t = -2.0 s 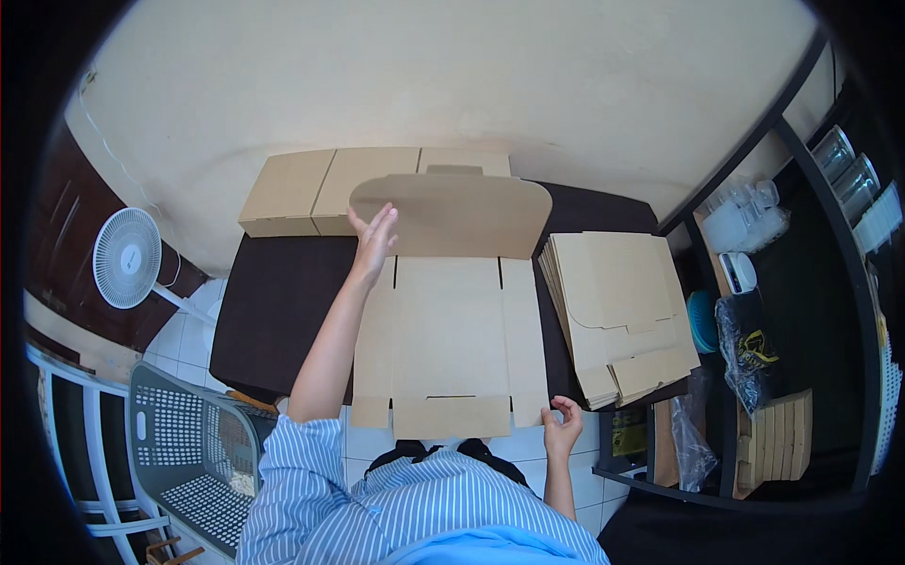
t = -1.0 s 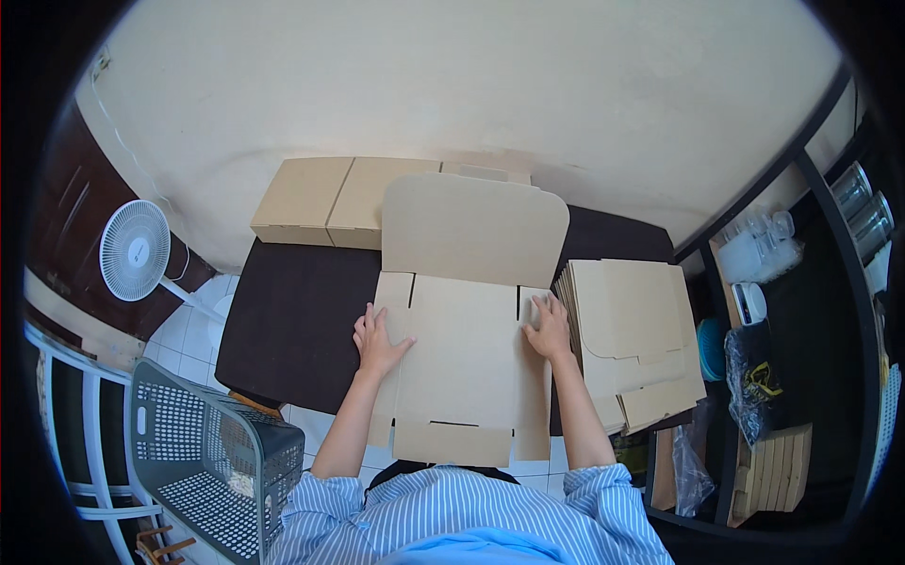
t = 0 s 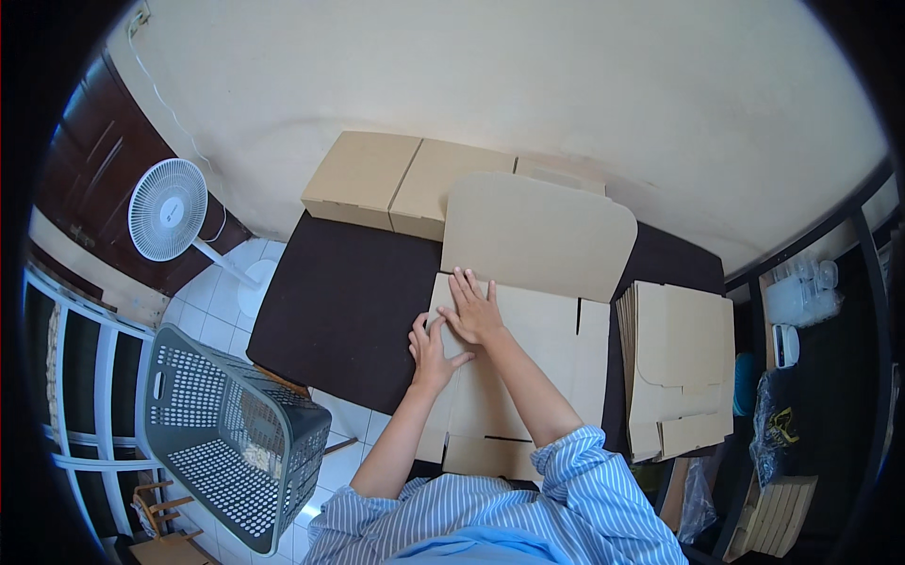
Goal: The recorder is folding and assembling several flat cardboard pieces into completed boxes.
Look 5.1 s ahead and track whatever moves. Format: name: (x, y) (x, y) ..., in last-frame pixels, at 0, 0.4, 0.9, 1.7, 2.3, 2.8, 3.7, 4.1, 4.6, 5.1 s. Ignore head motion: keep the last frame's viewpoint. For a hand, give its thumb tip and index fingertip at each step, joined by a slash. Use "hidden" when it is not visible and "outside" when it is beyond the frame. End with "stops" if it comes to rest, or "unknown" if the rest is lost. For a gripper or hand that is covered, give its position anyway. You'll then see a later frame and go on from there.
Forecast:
left hand: (471, 358)/(442, 316) (461, 354)/(440, 318) (418, 438)/(389, 413) (428, 446)/(404, 416) (428, 444)/(413, 426) (438, 453)/(415, 433) (464, 469)/(454, 434) (451, 464)/(461, 434) (464, 458)/(465, 432) (467, 456)/(468, 435)
right hand: (439, 311)/(454, 278) (480, 400)/(489, 365) (515, 498)/(521, 481) (568, 470)/(595, 452) (593, 456)/(589, 447) (470, 327)/(462, 295) (607, 421)/(601, 409) (593, 469)/(593, 445) (604, 346)/(606, 335) (600, 299)/(597, 303)

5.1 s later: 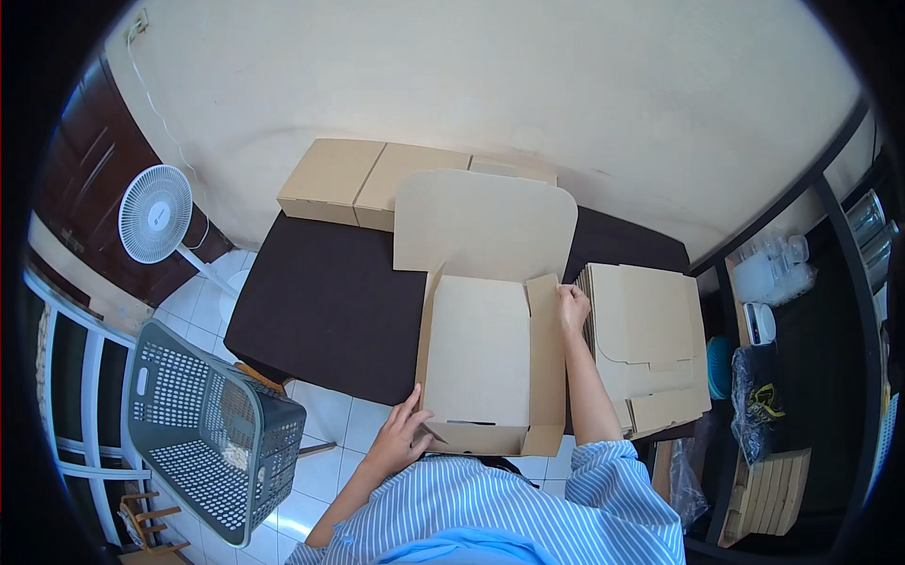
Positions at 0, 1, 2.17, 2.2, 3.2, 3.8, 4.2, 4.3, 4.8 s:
left hand: (432, 438)/(431, 415) (432, 438)/(435, 416) (396, 436)/(415, 387) (396, 436)/(415, 387) (408, 453)/(412, 417) (407, 457)/(423, 417) (406, 450)/(417, 428) (405, 452)/(412, 440) (409, 450)/(408, 445)
right hand: (561, 285)/(559, 290) (559, 267)/(558, 283) (525, 445)/(528, 430) (523, 445)/(525, 428) (520, 469)/(509, 440) (513, 476)/(507, 441) (517, 472)/(512, 445) stops

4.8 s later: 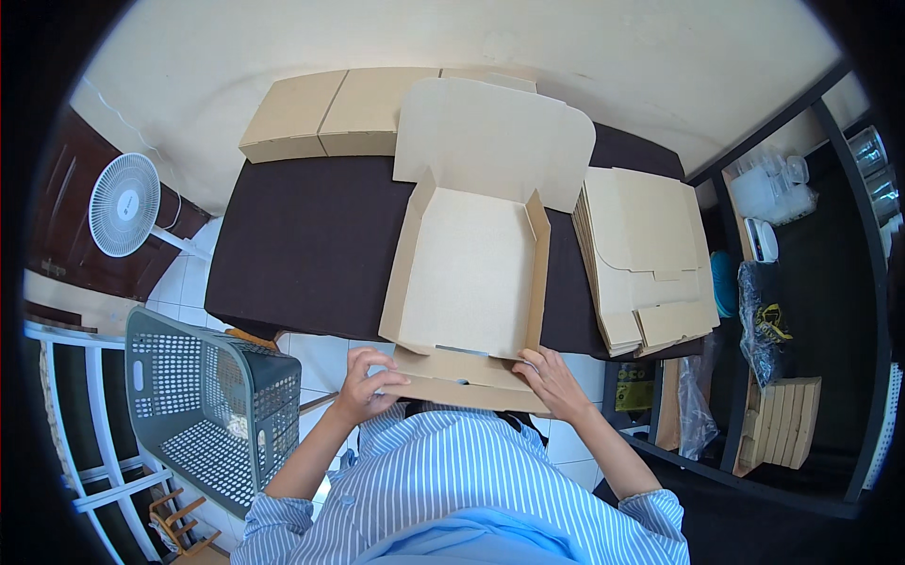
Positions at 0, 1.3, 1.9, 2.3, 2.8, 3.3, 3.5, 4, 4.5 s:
brown cardboard box: (471, 257) (475, 242) (478, 244) (477, 248) (474, 246) (466, 238) (467, 232) (469, 229) (469, 223)
left hand: (404, 387)/(401, 380) (414, 342)/(386, 296) (413, 350)/(414, 313) (425, 349)/(429, 344) (430, 352)/(440, 353) (447, 350)/(451, 344) (433, 266)/(425, 241) (403, 182)/(397, 186) (394, 154)/(379, 142)
right hand: (524, 402)/(517, 367) (521, 355)/(558, 314) (510, 364)/(523, 326) (509, 359)/(502, 346) (503, 364)/(493, 359) (492, 354)/(487, 336) (509, 268)/(523, 237) (530, 196)/(534, 198) (545, 158)/(555, 151)

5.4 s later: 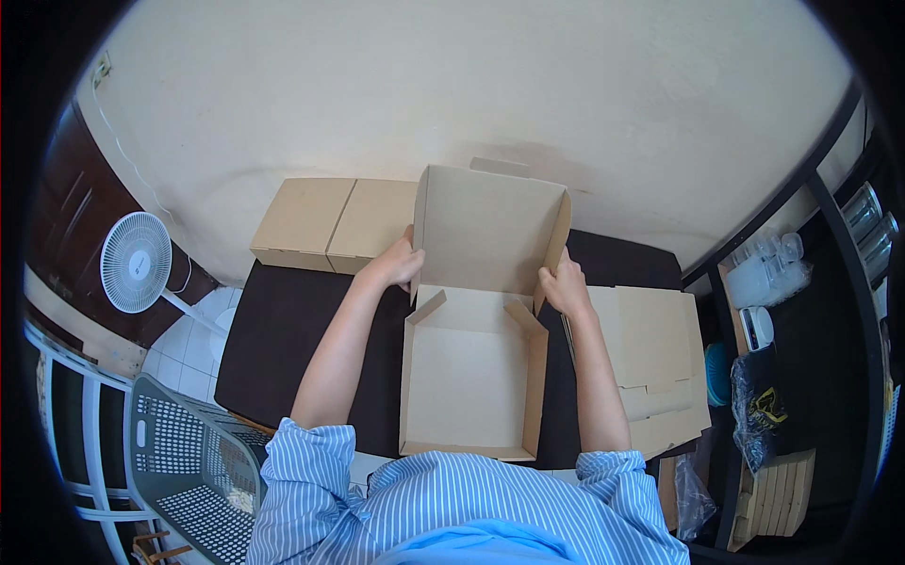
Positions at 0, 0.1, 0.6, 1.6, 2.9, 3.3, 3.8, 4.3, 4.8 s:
brown cardboard box: (475, 339) (476, 339) (469, 353) (476, 365) (470, 398) (470, 394) (468, 391) (473, 385) (445, 289)
left hand: (421, 250)/(422, 227) (427, 261)/(422, 236) (431, 318)/(423, 265) (417, 354)/(410, 310) (439, 448)/(424, 393) (440, 445)/(421, 392) (434, 441)/(419, 395) (424, 429)/(406, 392) (373, 343)/(363, 311)
right hand: (545, 272)/(551, 251) (537, 286)/(547, 252) (510, 327)/(536, 267) (542, 360)/(546, 324) (498, 463)/(503, 422) (495, 452)/(501, 422) (490, 450)/(497, 428) (506, 438)/(538, 406) (499, 366)/(522, 324)

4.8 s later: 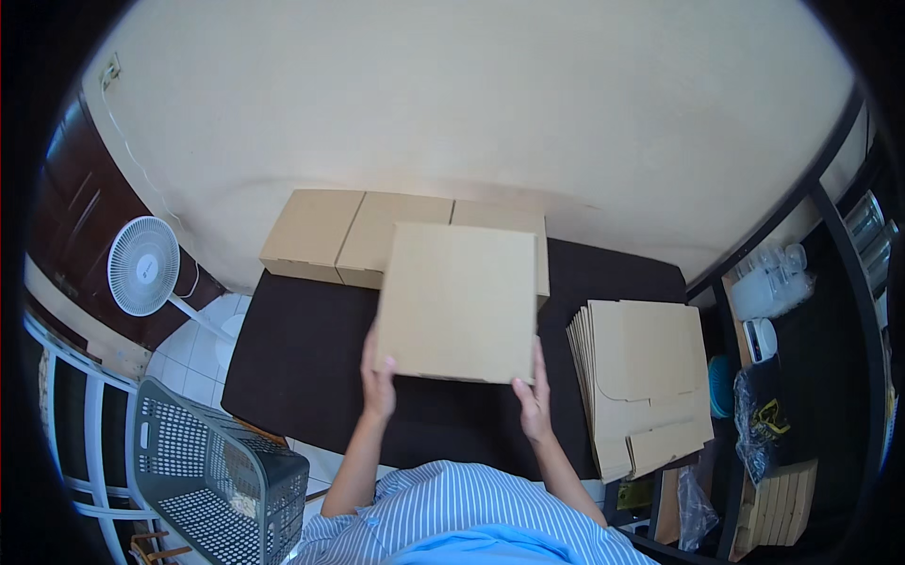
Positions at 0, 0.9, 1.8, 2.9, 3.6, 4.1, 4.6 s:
brown cardboard box: (458, 302) (309, 215) stops
flat cardboard box blank: (649, 384) (649, 384) (649, 384) (651, 387) (652, 381) (661, 386) (629, 399)
left hand: (386, 353)/(376, 322) (293, 237)/(265, 263) (313, 226)/(286, 258) (515, 424)/(496, 397) (601, 442)/(587, 431) (618, 426)/(588, 405) (533, 459)/(515, 406)
right hand: (508, 378)/(531, 337) (459, 441)/(471, 418) unknown

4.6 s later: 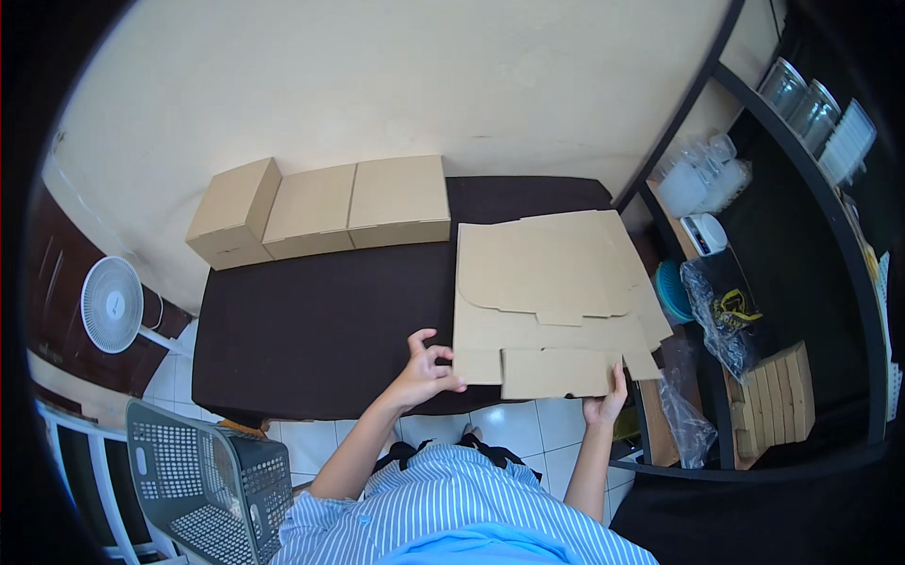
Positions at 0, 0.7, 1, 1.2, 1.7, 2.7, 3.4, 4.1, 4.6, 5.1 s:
flat cardboard box blank: (549, 301) (402, 344) (399, 343) (399, 343) (391, 323) (398, 307) (402, 311) stops
left hand: (461, 380)/(434, 332) (322, 435)/(312, 406) (347, 387)/(326, 360) (357, 377)/(328, 357) (363, 378)/(344, 357) (343, 264)/(323, 249) (390, 266)/(373, 236) (349, 345)/(315, 322) (347, 273)/(331, 243) (349, 299)/(342, 269)
right hand: (619, 366)/(607, 351) (465, 420)/(481, 403) (496, 399)/(520, 369) (470, 357)/(479, 349) (442, 221)/(450, 205) (461, 243)/(462, 235) (427, 255)/(427, 222) (470, 320)/(473, 302) (460, 257)/(462, 233) (470, 283)/(465, 251)

